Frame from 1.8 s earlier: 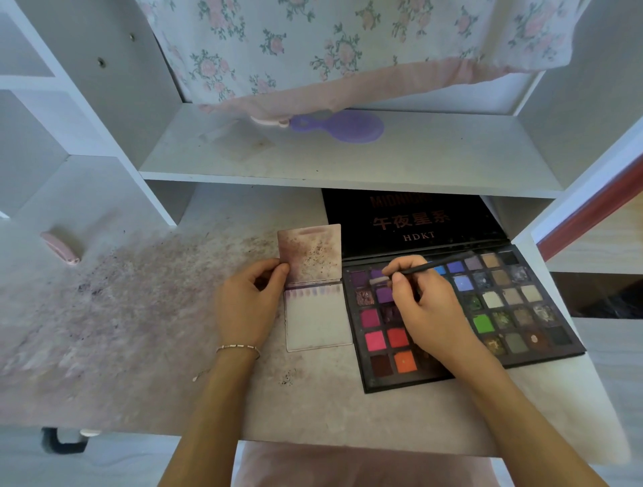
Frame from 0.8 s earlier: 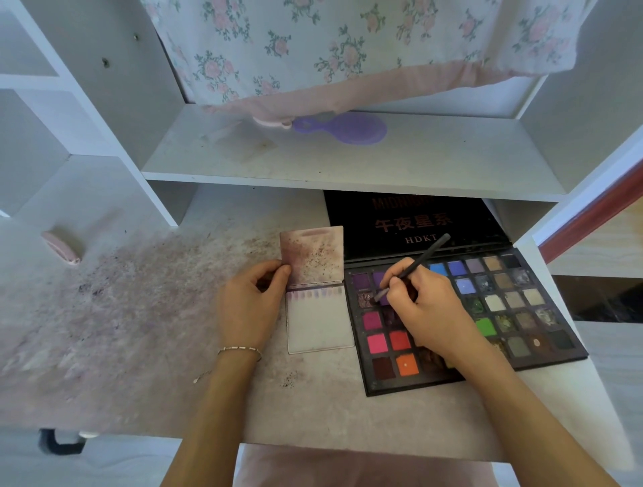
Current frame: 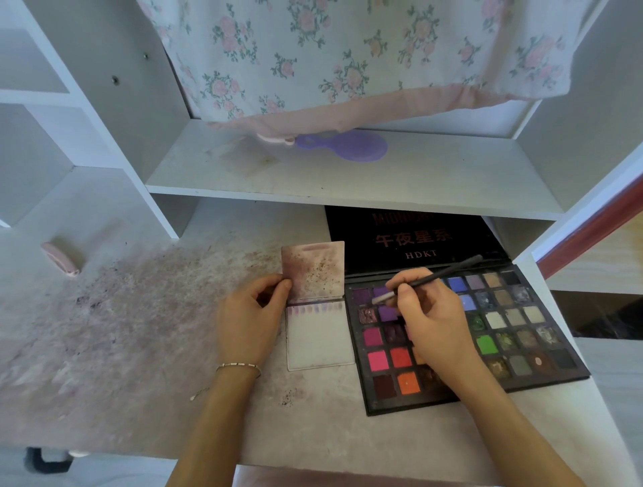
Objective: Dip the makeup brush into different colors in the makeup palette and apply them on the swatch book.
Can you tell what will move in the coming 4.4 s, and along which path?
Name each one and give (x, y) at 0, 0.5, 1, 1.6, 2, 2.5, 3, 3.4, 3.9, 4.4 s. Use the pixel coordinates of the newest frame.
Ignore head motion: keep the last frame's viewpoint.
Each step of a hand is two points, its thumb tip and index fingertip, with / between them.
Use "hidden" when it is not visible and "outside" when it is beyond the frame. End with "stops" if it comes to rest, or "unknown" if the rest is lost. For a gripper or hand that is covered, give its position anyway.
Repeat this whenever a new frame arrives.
black makeup brush: (426, 279) (339, 306) (336, 308) (334, 309) (333, 310) (333, 309) (372, 293) (454, 307) (448, 317) (440, 318)
right hand: (398, 283)/(388, 289) (317, 307)/(313, 310) (314, 311)/(311, 312) (314, 313)/(311, 314) (313, 314)/(310, 315) (313, 312)/(311, 314) (349, 289)/(337, 279) (423, 296)/(412, 293) (410, 314)/(406, 314) (409, 314)/(405, 317)

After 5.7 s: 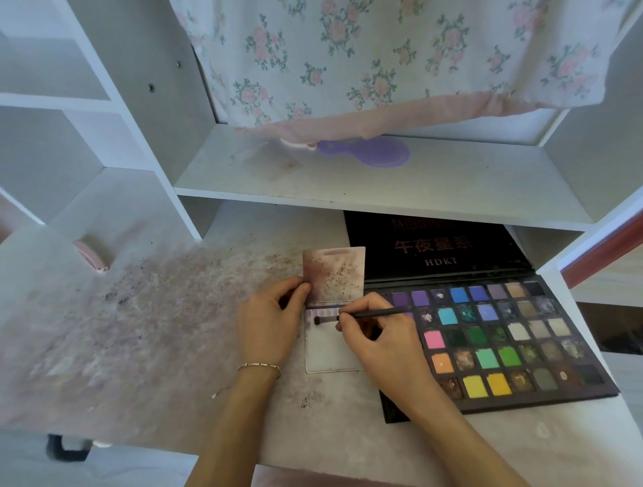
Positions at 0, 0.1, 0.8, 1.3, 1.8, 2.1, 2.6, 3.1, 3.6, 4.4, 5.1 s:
black makeup brush: (363, 314) (362, 315) (359, 317) (360, 315) (359, 315) (365, 310) (448, 304) (502, 330) (489, 328) (491, 327) (410, 313)
right hand: (338, 315)/(338, 317) (338, 316)/(337, 318) (337, 320)/(337, 322) (337, 315)/(337, 317) (338, 316)/(337, 319) (343, 309)/(341, 311) (417, 296)/(407, 292) (461, 322)/(459, 318) (452, 324)/(452, 329) (454, 325)/(453, 328) (386, 311)/(378, 312)

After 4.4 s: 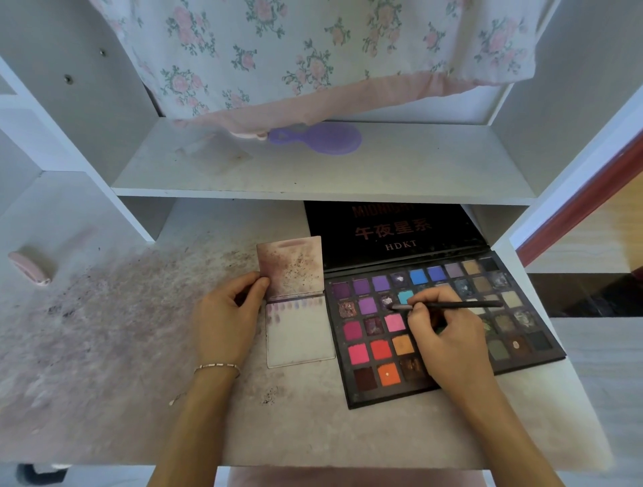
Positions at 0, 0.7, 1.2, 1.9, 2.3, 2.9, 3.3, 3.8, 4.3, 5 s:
black makeup brush: (445, 304) (365, 298) (332, 297) (329, 298) (328, 300) (327, 300) (327, 298) (330, 294) (435, 287) (469, 293)
right hand: (412, 306)/(408, 309) (342, 299)/(333, 300) (314, 299)/(313, 299) (312, 299)/(311, 299) (311, 302)/(312, 303) (310, 303)/(311, 304) (310, 302)/(311, 302) (314, 296)/(309, 294) (396, 279)/(395, 278) (428, 291)/(422, 292)

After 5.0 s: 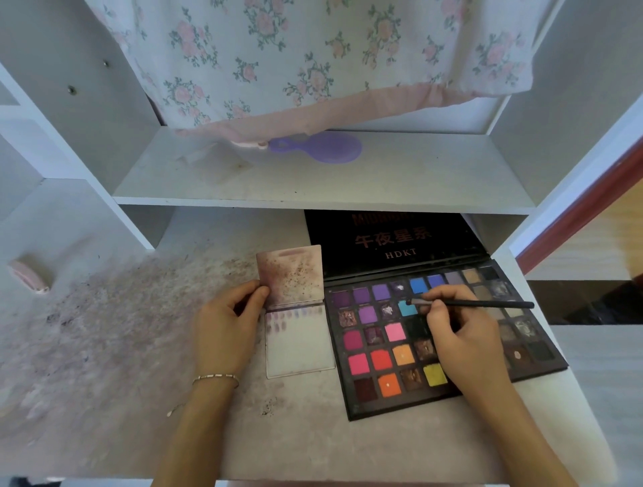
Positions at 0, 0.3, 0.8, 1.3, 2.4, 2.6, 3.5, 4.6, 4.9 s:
black makeup brush: (469, 303) (459, 305) (464, 306) (443, 298) (333, 310) (333, 311) (332, 312) (425, 311) (494, 299)
right hand: (429, 301)/(423, 301) (420, 307)/(416, 310) (425, 307)/(421, 310) (405, 300)/(405, 298) (312, 313)/(313, 315) (312, 313)/(313, 317) (311, 314)/(312, 317) (393, 306)/(387, 303) (460, 293)/(455, 290)

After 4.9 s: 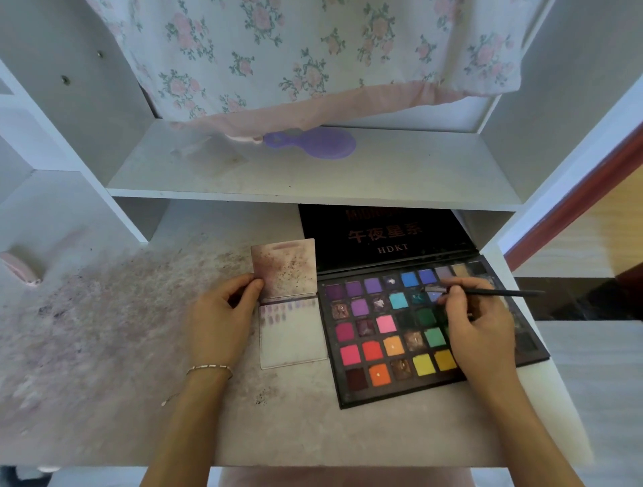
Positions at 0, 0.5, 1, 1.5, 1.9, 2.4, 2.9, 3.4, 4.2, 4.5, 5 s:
black makeup brush: (480, 291) (464, 295) (468, 295) (458, 291) (342, 298) (333, 301) (332, 301) (331, 303) (418, 308) (415, 328) (449, 307)
right hand: (448, 285)/(444, 283) (433, 293)/(427, 291) (436, 293)/(428, 289) (423, 288)/(418, 287) (319, 300)/(318, 301) (308, 303)/(307, 305) (308, 304)/(308, 307) (307, 305)/(309, 309) (386, 298)/(383, 299) (387, 321)/(383, 320) (417, 296)/(416, 297)

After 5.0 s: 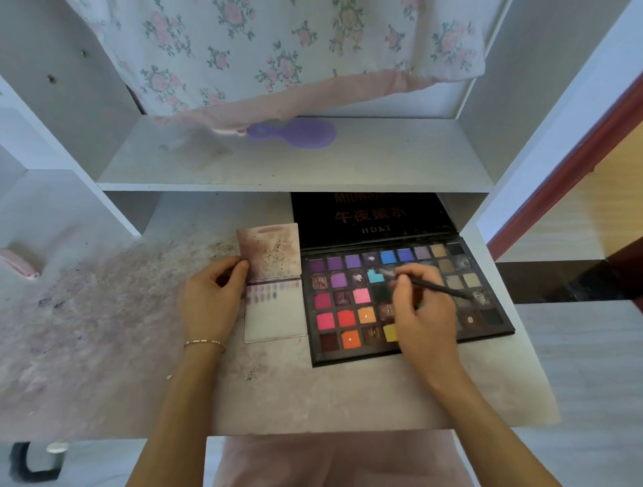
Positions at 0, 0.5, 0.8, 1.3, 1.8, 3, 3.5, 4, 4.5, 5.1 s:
black makeup brush: (424, 284) (452, 275) (450, 276) (459, 275) (334, 282) (318, 286) (317, 286) (328, 279) (319, 288) (325, 286)
right hand: (396, 276)/(393, 276) (430, 269)/(423, 267) (428, 270)/(423, 269) (433, 270)/(428, 264) (307, 283)/(308, 285) (296, 286)/(296, 286) (296, 286)/(297, 288) (307, 279)/(305, 275) (296, 290)/(292, 289) (303, 285)/(297, 282)

